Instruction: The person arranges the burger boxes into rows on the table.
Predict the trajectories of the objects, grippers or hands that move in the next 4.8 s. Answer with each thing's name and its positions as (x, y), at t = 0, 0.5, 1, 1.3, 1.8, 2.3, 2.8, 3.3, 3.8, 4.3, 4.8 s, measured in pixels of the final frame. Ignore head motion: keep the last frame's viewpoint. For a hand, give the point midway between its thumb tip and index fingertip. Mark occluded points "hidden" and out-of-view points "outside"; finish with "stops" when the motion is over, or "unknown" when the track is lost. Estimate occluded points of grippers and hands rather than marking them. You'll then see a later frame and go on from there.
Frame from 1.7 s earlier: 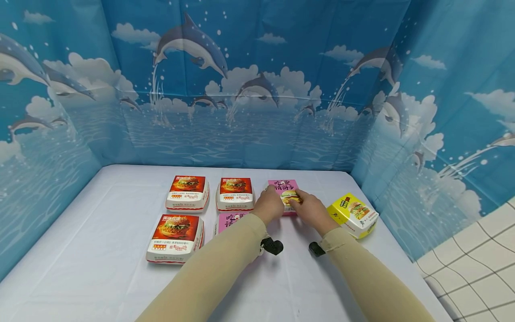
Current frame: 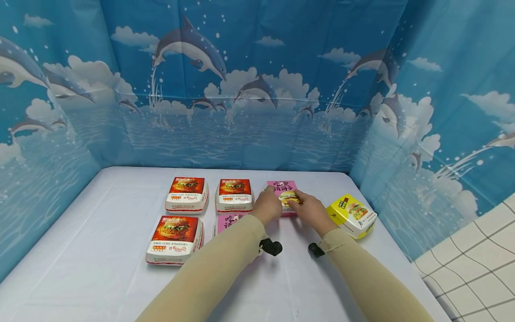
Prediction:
left hand: (283, 196) (283, 196) (283, 195) (286, 193) (297, 191) (308, 191) (316, 193) (328, 197) (342, 205) (350, 214) (348, 218)
right hand: (300, 196) (300, 195) (301, 196) (304, 195) (313, 192) (325, 189) (340, 190) (363, 196) (368, 206) (364, 211) (363, 212)

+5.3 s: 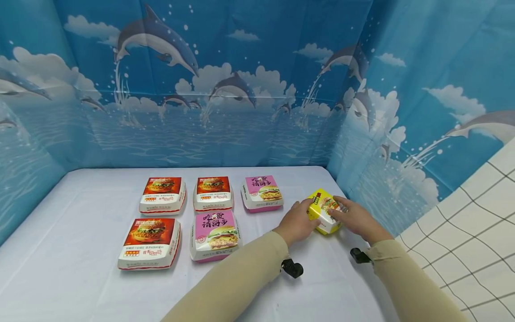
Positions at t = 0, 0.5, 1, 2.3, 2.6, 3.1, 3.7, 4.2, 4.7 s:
yellow burger box: (325, 212) (324, 212) (323, 213) (319, 217) (317, 219) (311, 221) (304, 224) (296, 225) (288, 226)
left hand: (325, 210) (325, 209) (324, 209) (321, 210) (320, 212) (315, 214) (306, 216) (298, 217) (291, 218)
right hand: (339, 204) (338, 203) (338, 204) (335, 209) (334, 211) (328, 214) (319, 216) (311, 218) (304, 219)

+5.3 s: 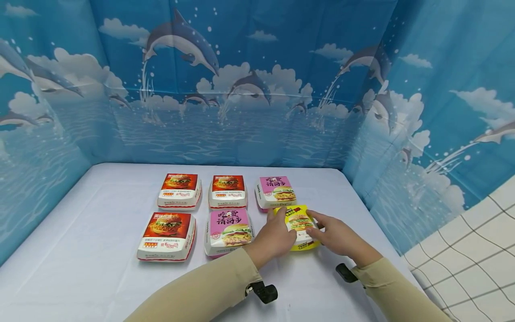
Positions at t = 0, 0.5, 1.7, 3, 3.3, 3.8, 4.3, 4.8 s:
left hand: (299, 218) (293, 219) (289, 219) stops

